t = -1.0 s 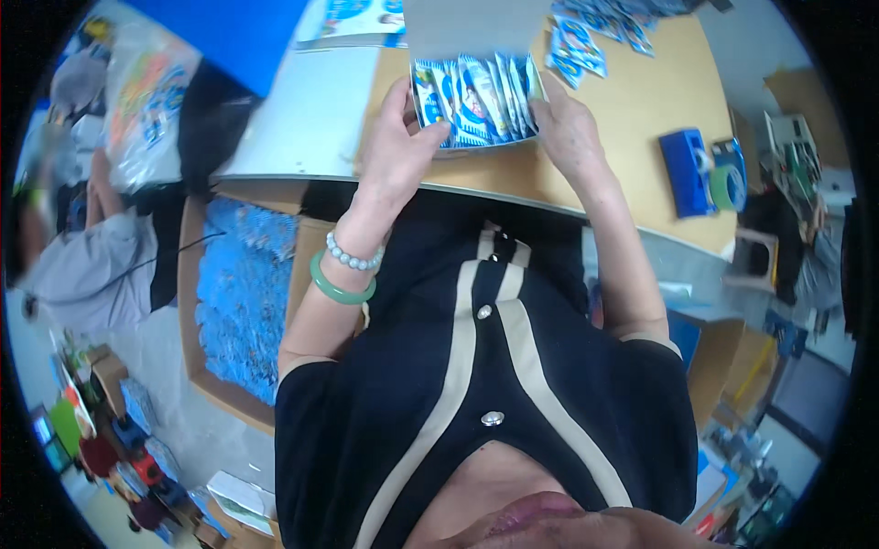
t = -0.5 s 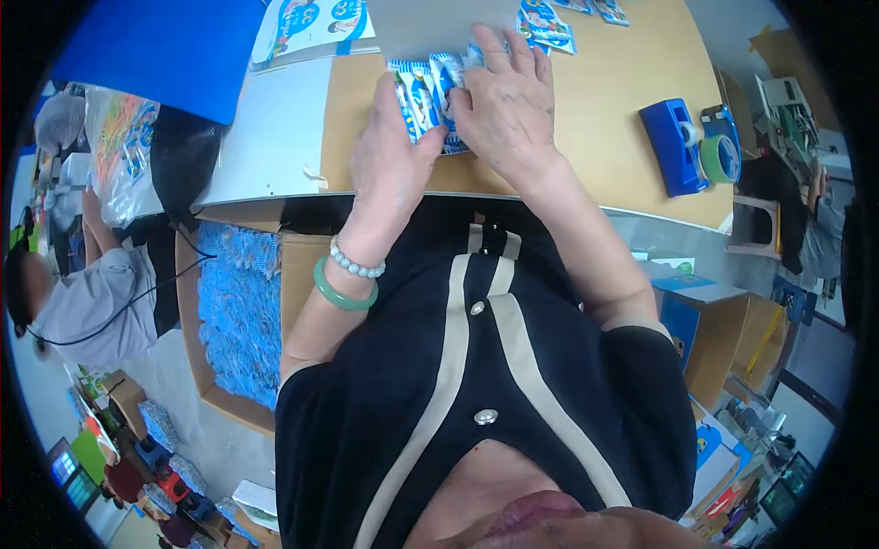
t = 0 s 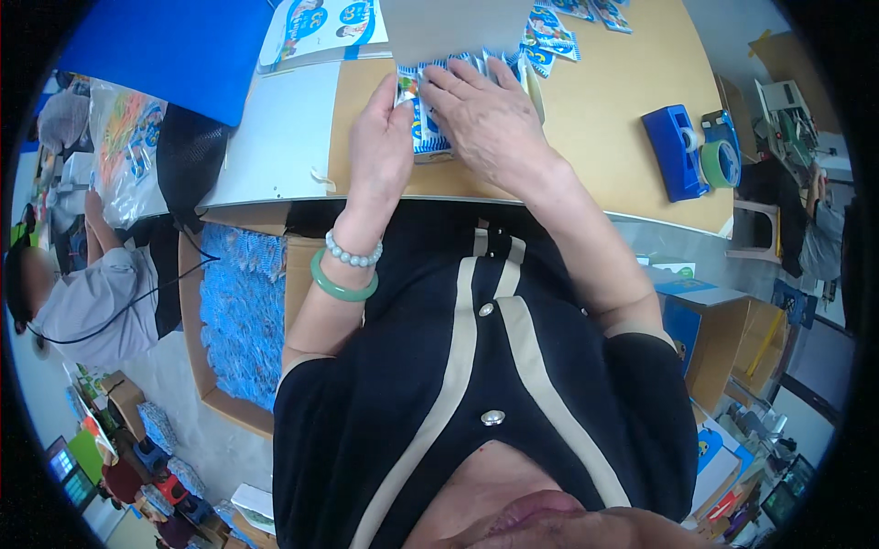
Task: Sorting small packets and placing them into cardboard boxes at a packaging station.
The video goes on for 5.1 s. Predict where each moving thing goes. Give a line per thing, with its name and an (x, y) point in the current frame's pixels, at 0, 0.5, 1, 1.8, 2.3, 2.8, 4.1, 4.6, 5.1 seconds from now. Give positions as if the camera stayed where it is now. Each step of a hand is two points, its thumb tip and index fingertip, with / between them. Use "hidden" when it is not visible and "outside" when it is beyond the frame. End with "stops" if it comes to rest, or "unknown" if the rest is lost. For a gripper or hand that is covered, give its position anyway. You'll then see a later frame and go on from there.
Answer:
left hand: (413, 97)/(408, 79) (406, 68)/(408, 55) (424, 70)/(418, 50) (438, 118)/(450, 82) (443, 154)/(459, 92) (416, 137)/(455, 111) (453, 124)/(459, 89) (447, 137)/(469, 98) (443, 144)/(464, 103)
right hand: (442, 114)/(429, 91) (521, 72)/(520, 53) (487, 74)/(484, 50) (507, 92)/(493, 67) (515, 142)/(502, 86) (492, 136)/(480, 107) (485, 126)/(470, 101) (501, 135)/(479, 112) (500, 138)/(478, 116)

